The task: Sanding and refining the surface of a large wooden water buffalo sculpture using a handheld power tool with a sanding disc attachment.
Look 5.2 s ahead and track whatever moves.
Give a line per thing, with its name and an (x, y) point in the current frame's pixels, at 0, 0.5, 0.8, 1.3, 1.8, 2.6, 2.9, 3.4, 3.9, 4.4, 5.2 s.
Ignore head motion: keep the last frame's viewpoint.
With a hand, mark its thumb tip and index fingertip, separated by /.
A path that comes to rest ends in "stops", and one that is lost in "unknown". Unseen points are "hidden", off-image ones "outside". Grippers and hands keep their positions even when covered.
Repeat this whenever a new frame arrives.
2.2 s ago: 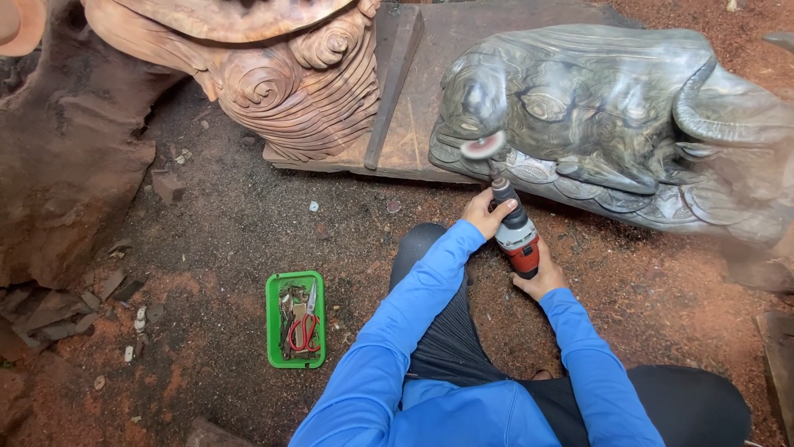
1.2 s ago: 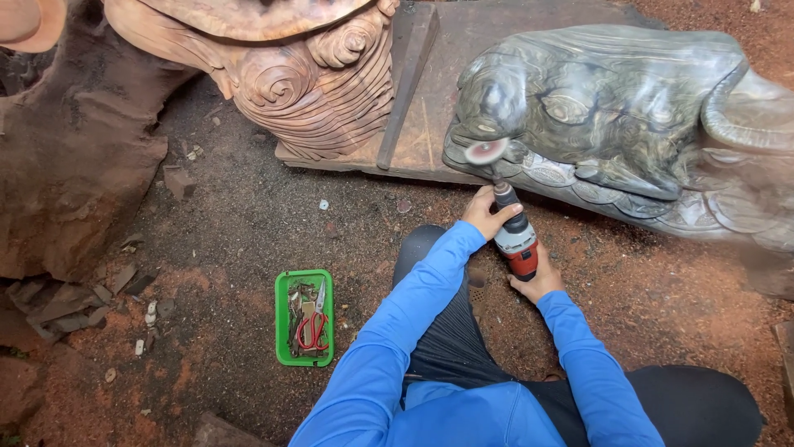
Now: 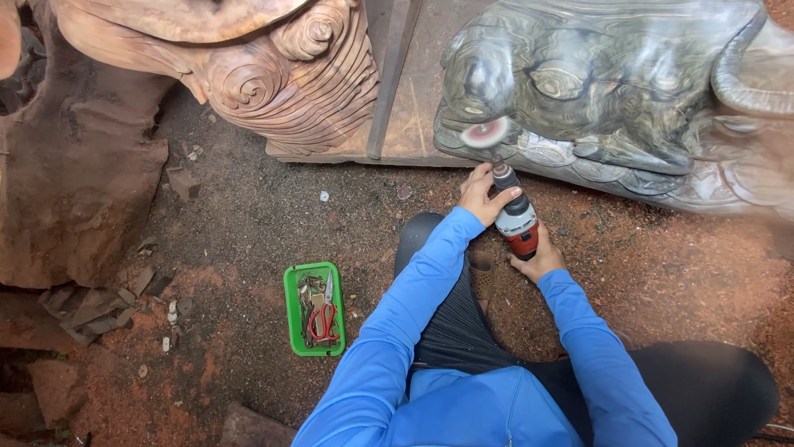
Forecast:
red and black die grinder with sanding disc: (516, 217) (514, 215) (513, 214) (512, 213) (508, 216) (506, 222) (495, 225) (471, 225) (453, 216) (452, 210) (452, 232)
left hand: (518, 189)/(511, 179) (512, 188)/(506, 178) (510, 185)/(506, 180) (505, 182)/(501, 178) (498, 181)/(496, 169) (497, 181)/(498, 168) (487, 179)/(488, 166) (475, 167)/(482, 167) (457, 149)/(473, 152) (452, 137)/(474, 148) (436, 164)/(460, 174)
right hand: (512, 256)/(534, 215) (517, 253)/(537, 211) (521, 252)/(538, 208) (521, 257)/(538, 210) (518, 264)/(532, 214) (517, 275)/(532, 222) (504, 285)/(523, 228) (459, 298)/(502, 226) (449, 291)/(479, 219) (452, 284)/(477, 215) (471, 320)/(499, 249)

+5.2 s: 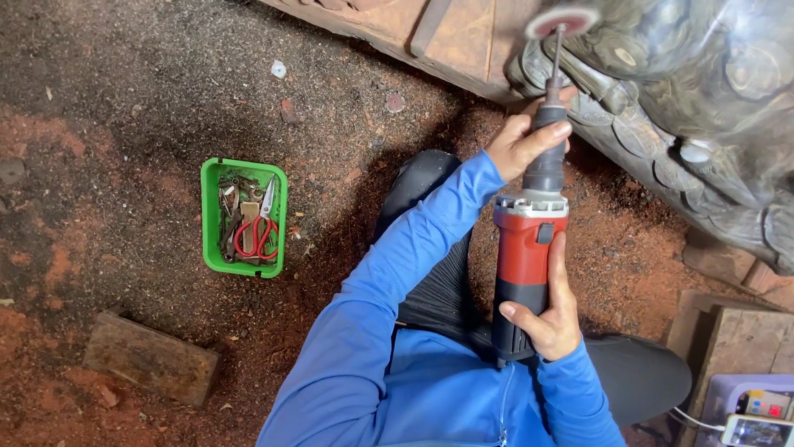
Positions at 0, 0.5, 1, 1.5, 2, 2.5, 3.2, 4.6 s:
red and black die grinder with sanding disc: (530, 210) (535, 194) (553, 177) (565, 211) (576, 219) (568, 214) (568, 209) (560, 181)
left hand: (580, 127)/(580, 145) (576, 107)/(577, 122) (587, 80)/(610, 82) (611, 120)/(619, 86) (628, 139)/(628, 103) (612, 134)/(614, 84) (604, 127)/(598, 146) (589, 87)/(605, 87)
right hand: (505, 305)/(565, 239) (511, 289)/(567, 218) (525, 276)/(586, 203) (523, 309)/(592, 243) (530, 318)/(593, 251) (530, 314)/(587, 243) (533, 308)/(589, 235) (526, 280)/(585, 204)

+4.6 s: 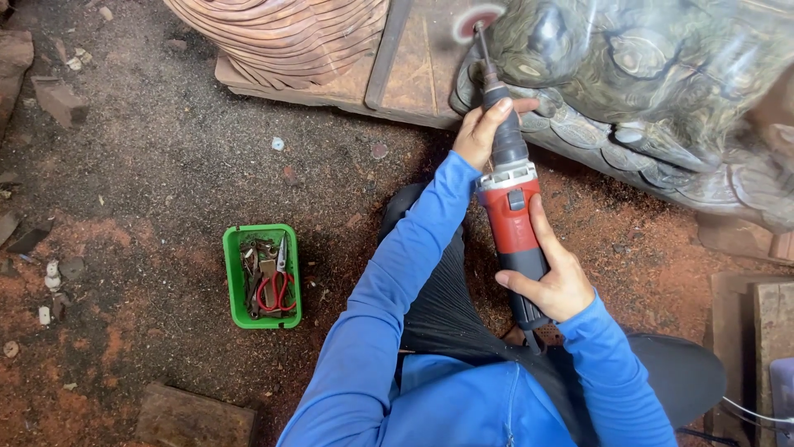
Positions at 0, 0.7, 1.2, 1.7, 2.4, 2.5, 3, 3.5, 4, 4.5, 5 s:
red and black die grinder with sanding disc: (509, 181) (512, 205) (506, 200) (527, 173) (541, 192) (544, 221) (650, 289) (706, 308) (568, 244) (501, 205) (506, 226)
left hand: (509, 99)/(529, 96) (519, 121)/(532, 128) (514, 120)/(528, 131) (552, 82)/(560, 107) (571, 100)/(579, 116) (575, 143)/(574, 153) (558, 61)/(532, 7) (529, 96)/(497, 53) (534, 195)/(550, 169) (498, 149)/(495, 141) (499, 171)/(499, 170)
right hand: (501, 277)/(536, 196) (507, 297)/(541, 219) (501, 290)/(534, 218) (503, 266)/(556, 192) (518, 288)/(565, 217) (519, 309)/(585, 235) (572, 337)/(598, 296) (607, 336)/(637, 300) (527, 294)/(594, 241) (495, 263)/(536, 197) (500, 289)/(539, 220)

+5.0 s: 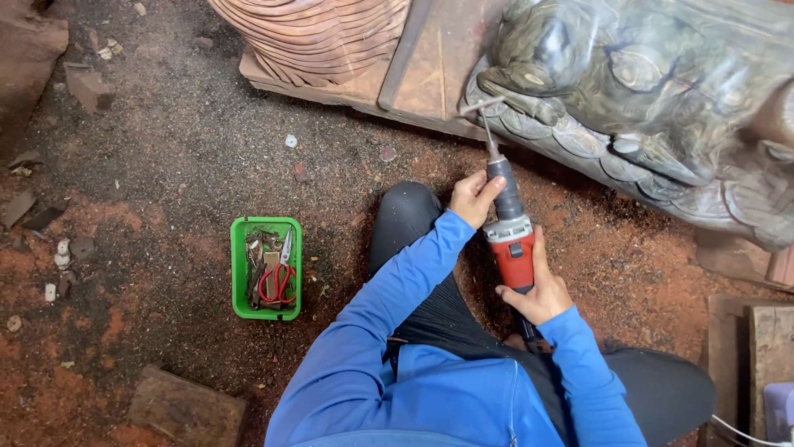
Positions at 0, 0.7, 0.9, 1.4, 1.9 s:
red and black die grinder with sanding disc: (509, 231) (505, 221) (499, 210) stops
left hand: (505, 177)/(505, 178) (506, 168)/(509, 168) (501, 157)/(506, 156) stops
right hand: (500, 291)/(541, 227) (498, 277)/(535, 216) (492, 267)/(530, 205) stops

